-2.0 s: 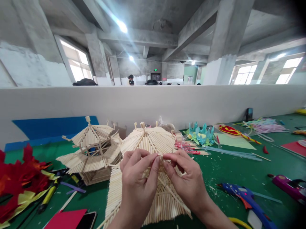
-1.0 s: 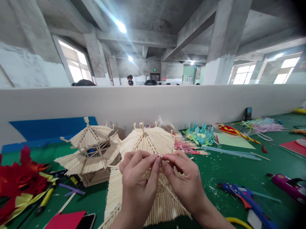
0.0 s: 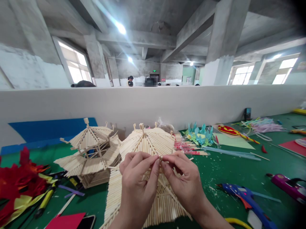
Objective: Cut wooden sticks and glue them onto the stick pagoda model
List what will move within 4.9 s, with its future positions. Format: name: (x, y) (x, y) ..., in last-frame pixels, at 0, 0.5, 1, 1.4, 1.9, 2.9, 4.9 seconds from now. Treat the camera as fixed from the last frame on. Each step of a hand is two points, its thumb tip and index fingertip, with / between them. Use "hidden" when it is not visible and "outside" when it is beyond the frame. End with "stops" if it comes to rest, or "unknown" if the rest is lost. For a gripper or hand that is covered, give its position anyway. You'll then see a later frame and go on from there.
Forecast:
left hand: (158, 164)/(162, 161) (157, 164)/(161, 158) (156, 171)/(158, 159) (156, 171)/(159, 159) (155, 168)/(157, 157) (154, 165)/(159, 159) (83, 203)/(84, 191)
right hand: (164, 164)/(159, 160) (164, 166)/(159, 160) (165, 166)/(160, 159) (164, 164)/(160, 160) (166, 164)/(161, 158) (161, 161)/(157, 158) (200, 190)/(202, 176)

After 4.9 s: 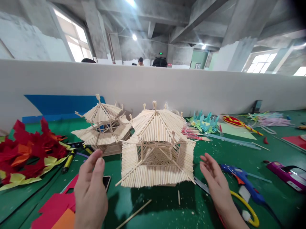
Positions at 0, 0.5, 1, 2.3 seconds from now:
left hand: (103, 161)/(102, 153) (123, 164)/(125, 160) (127, 168)/(127, 164) (136, 173)/(133, 170)
right hand: (202, 163)/(204, 154) (190, 160)/(190, 153) (190, 153)/(189, 147) (192, 142)/(189, 141)

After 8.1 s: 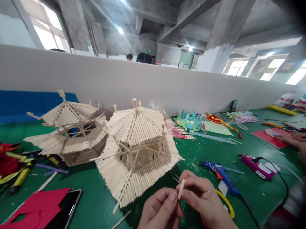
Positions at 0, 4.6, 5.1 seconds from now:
short wooden stick piece: (181, 189) (174, 198) (176, 204)

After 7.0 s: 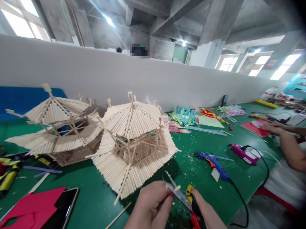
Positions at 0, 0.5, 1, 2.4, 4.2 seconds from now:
scissors with red and yellow handles: (190, 205) (190, 205) (190, 206) (189, 202) (198, 190)
short wooden stick piece: (176, 189) (176, 187) (175, 188) (175, 187) (155, 214)
left hand: (172, 195)/(179, 204) (175, 194)/(181, 204) (178, 193)/(179, 203) (173, 192)/(179, 200) (157, 219)/outside
right hand: (187, 219)/(181, 193) (189, 222)/(185, 193) (186, 223)/(182, 194) (188, 222)/(183, 188) (202, 200)/(199, 183)

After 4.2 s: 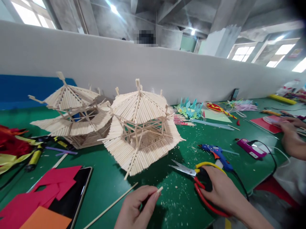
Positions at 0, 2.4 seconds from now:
scissors with red and yellow handles: (200, 176) (194, 170)
short wooden stick piece: (160, 190) (166, 196)
left hand: (161, 194)/(163, 203) (161, 202)/(164, 211)
right hand: (203, 185)/(201, 171) (170, 200)/(165, 200)

